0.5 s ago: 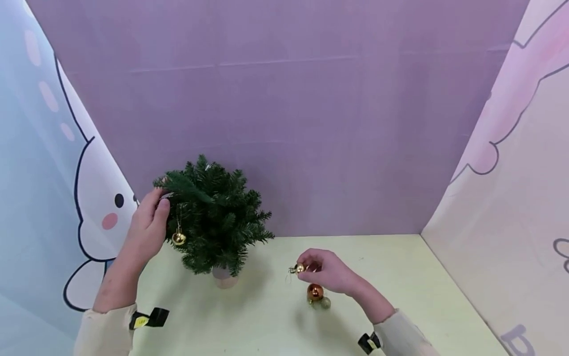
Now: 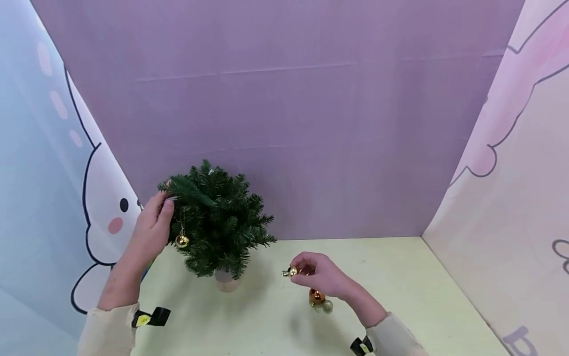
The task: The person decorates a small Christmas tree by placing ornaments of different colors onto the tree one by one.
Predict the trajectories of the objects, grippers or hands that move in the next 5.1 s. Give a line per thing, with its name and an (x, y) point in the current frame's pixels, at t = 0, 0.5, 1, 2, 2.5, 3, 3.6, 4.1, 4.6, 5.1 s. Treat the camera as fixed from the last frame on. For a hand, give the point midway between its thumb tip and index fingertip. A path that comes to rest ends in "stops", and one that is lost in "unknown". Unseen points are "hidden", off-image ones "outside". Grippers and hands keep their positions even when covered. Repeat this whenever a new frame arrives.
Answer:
shiny gold ball ornament: (293, 271) (286, 260) (272, 260) (255, 259) (248, 261) (245, 261) (245, 262) (244, 270) (234, 288) (233, 285)
left hand: (171, 201) (173, 201) (173, 198) (168, 210) (207, 268) (230, 275) (231, 275) (228, 275) (231, 276) (227, 274)
right hand: (290, 275) (282, 264) (269, 264) (250, 263) (244, 264) (240, 264) (240, 266) (240, 269) (228, 277) (226, 279)

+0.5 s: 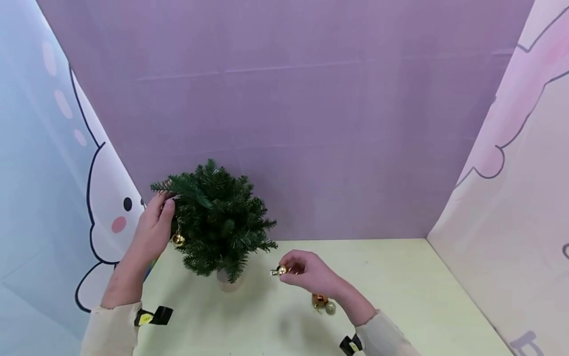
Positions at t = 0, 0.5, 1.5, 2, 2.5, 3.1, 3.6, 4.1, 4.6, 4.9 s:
shiny gold ball ornament: (282, 270) (266, 269) (249, 265) (242, 266) (238, 266) (238, 267) (237, 275) (225, 294) (224, 290) (228, 293)
left hand: (172, 200) (172, 196) (165, 208) (199, 270) (222, 279) (222, 280) (221, 278) (224, 280) (220, 278) (219, 278)
right hand: (278, 274) (263, 273) (244, 269) (238, 269) (234, 269) (234, 270) (234, 274) (221, 281) stops

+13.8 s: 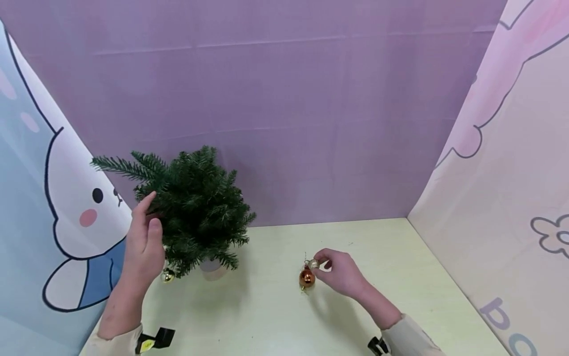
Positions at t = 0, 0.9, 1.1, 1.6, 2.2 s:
glittery pale gold ball ornament: (314, 264) (274, 250) (263, 245) (240, 234) (225, 219)
left hand: (152, 205) (155, 205) (161, 205) (163, 202) (170, 200)
right hand: (311, 267) (270, 254) (259, 249) (236, 236) (221, 222)

